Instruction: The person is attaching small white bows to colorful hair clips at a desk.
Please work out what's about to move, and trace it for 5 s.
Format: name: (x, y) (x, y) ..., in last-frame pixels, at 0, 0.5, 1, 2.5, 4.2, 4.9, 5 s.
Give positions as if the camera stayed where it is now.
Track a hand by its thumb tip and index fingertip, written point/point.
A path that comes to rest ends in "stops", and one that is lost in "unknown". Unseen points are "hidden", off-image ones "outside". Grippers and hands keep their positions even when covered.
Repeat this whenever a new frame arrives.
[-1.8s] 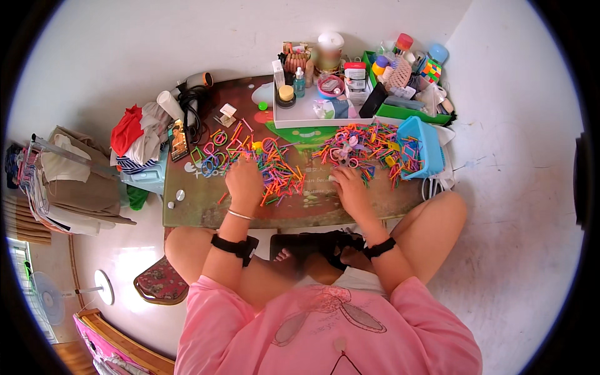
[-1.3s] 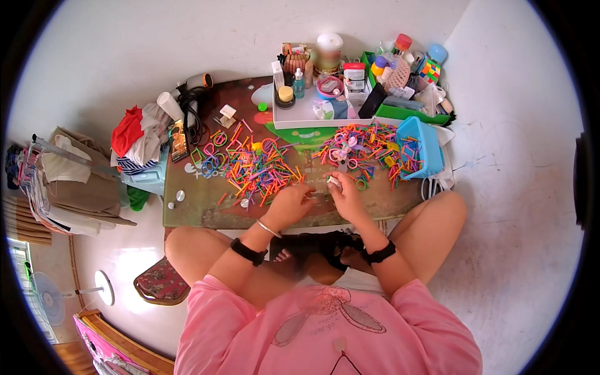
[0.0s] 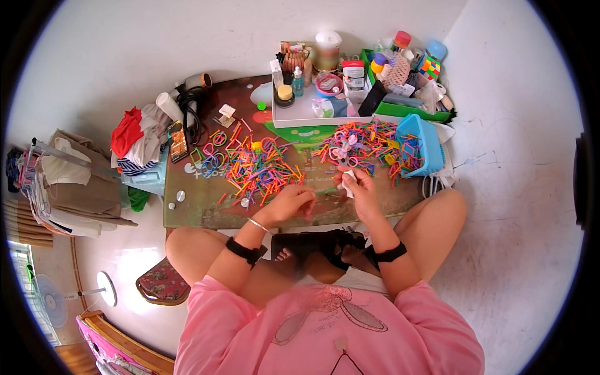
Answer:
crumpled white tissue: (349, 183) (342, 189) (334, 196) hidden (335, 191) stops
left hand: (314, 196)/(311, 208) (317, 191)/(308, 197) (327, 199)/(328, 204) (312, 191)/(309, 191) (322, 200)/(323, 198) (324, 194)/(326, 200) (323, 194)/(326, 200)
right hand: (347, 175)/(341, 169) (318, 201)/(314, 188) (340, 182)/(336, 180) (332, 192)/(334, 188) (336, 184)/(331, 174) (342, 178)/(334, 178) (344, 178)/(334, 177)

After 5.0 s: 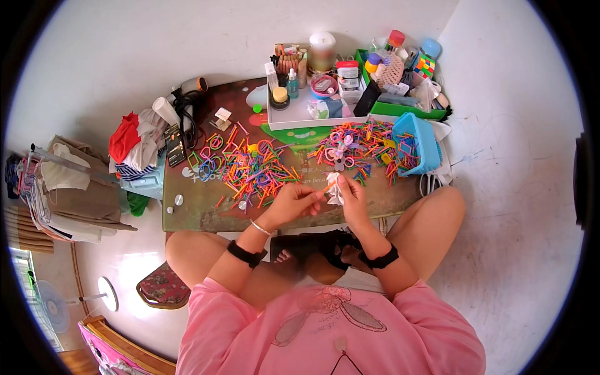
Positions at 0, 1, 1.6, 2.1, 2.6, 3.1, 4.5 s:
crumpled white tissue: (335, 189) (329, 194) (329, 200) (339, 202) (327, 199) (320, 207) (358, 180)
orange plastic stick: (327, 188) (331, 176) stops
red-orange plastic stick: hidden hidden hidden (329, 197) (317, 184) (305, 174) hidden
left hand: (320, 195)/(323, 201) (320, 191)/(323, 194) (319, 199)/(317, 195) (321, 205)/(319, 205) (310, 184)/(309, 184) (308, 180)/(311, 180) (291, 182)/(285, 178)
right hand: (340, 178)/(331, 178) (327, 188)/(323, 186) (324, 191)/(319, 192) (335, 187)/(331, 186) (331, 187)/(324, 186) (321, 194)/(314, 193) (359, 171)/(359, 165)

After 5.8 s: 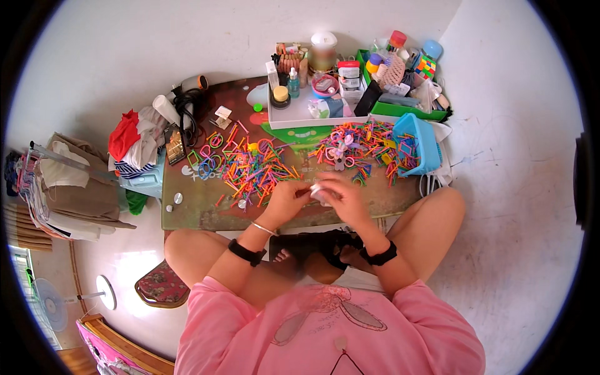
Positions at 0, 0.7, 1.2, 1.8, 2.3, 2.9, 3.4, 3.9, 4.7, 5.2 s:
crumpled white tissue: (318, 193) (323, 189) (315, 194) (329, 197) (324, 200) (354, 179) (342, 184) (327, 198) (325, 203) (328, 205)
yellow plastic stick: hidden (312, 180) (318, 184) (325, 189) (329, 187) hidden hidden hidden hidden hidden
left hand: (309, 195)/(309, 191) (307, 183)/(308, 180) (315, 191)/(321, 189) (318, 194)/(313, 188) (316, 194)/(311, 189) (292, 184)/(294, 179) (263, 172)/(264, 164) (318, 201)/(316, 194) (316, 192)/(319, 184) (318, 198)/(322, 188)
right hand: (325, 190)/(323, 177) (325, 189)/(318, 184) (321, 194)/(318, 184) (333, 187)/(325, 182) (322, 195)/(319, 192) (355, 174)/(356, 169) (345, 189)/(347, 187) (323, 188)/(324, 193) (320, 195)/(316, 200) (322, 195)/(316, 196)

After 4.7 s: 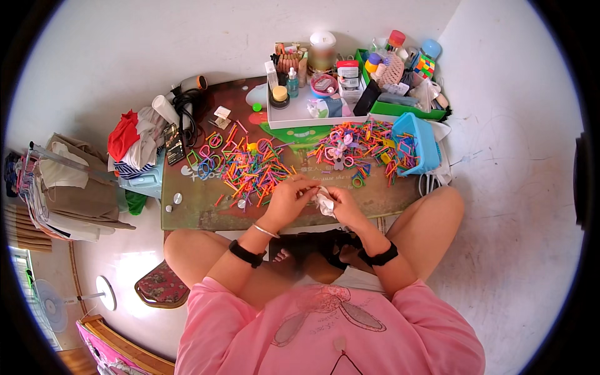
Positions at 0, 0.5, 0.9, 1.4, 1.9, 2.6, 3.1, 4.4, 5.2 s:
crumpled white tissue: (324, 202) (327, 205) (327, 204) (328, 205) (328, 189) (353, 183) (341, 185) (344, 197) (340, 201)
small pink plastic piece: hidden hidden (311, 193) (312, 191) (309, 179) hidden hidden hidden hidden
green plastic ring: (358, 181) (358, 181) (358, 181) (358, 181) (358, 181) hidden hidden (345, 190) hidden
left hand: (315, 191)/(318, 183) (317, 198)/(321, 188) (315, 200)/(319, 187) (314, 195)/(311, 189) (312, 189)/(309, 176) (290, 187)/(290, 177) (292, 175)/(295, 166) (339, 196)/(343, 182) (339, 194)/(336, 188)
right hand: (319, 194)/(315, 199) (321, 194)/(315, 196) (322, 191)/(318, 202) (324, 189)/(317, 199) (325, 188)/(321, 189) (349, 179)/(354, 179) (340, 185)/(343, 182) (344, 200)/(343, 180) (341, 193)/(335, 195)

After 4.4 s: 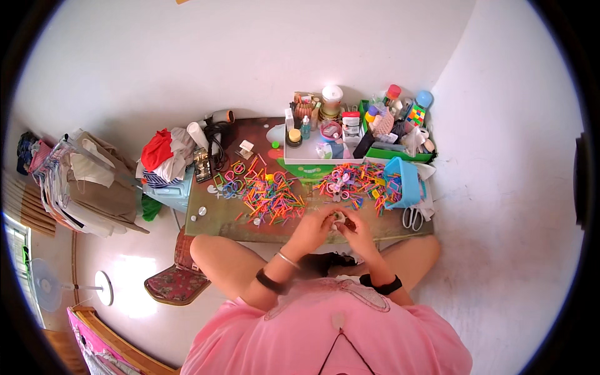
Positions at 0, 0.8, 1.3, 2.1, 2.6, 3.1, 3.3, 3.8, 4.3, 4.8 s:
crumpled white tissue: (337, 221) (334, 224) (332, 227) (329, 231) (325, 233) (325, 240) (321, 236) (326, 220) (325, 222) (325, 226)
left hand: (333, 220)/(336, 210) (332, 218)/(330, 214) (327, 237)/(322, 234) (326, 234)/(326, 228) (323, 237)/(322, 236) (321, 238)/(319, 240) (318, 235)/(317, 238) (297, 214)/(295, 214) (249, 187)/(237, 181) (224, 172)/(206, 166)
right hand: (337, 224)/(337, 208) (335, 218)/(330, 219) (334, 235)/(332, 227) (329, 231)/(322, 226) (328, 238)/(327, 233) (326, 241)/(326, 237) (326, 236)/(324, 230) (325, 218)/(326, 215) (323, 220)/(324, 216) (325, 225)/(327, 221)

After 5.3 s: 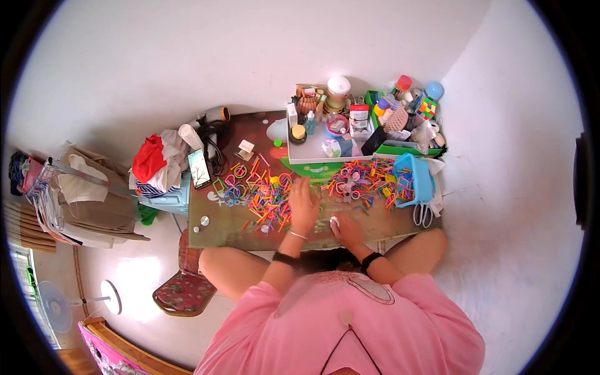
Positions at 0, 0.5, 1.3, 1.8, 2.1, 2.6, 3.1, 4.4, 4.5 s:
crumpled white tissue: (334, 222) (363, 229) (361, 222) (332, 219) (338, 223) (339, 231) stops
left hand: (315, 196)/(306, 178) (338, 218)/(339, 205) (349, 223)/(345, 211) (331, 226)/(329, 216) (333, 227)/(327, 220) (336, 231)/(332, 223) (337, 232)/(334, 230) (337, 240)/(333, 240) (338, 239)/(335, 239)
right hand: (335, 223)/(336, 217) (361, 234)/(360, 225) (360, 222)/(362, 218) (339, 231)/(336, 212) (340, 228)/(339, 216) (338, 227)/(339, 226) (342, 228)/(338, 233) (340, 238)/(339, 232) (340, 237)/(339, 232)

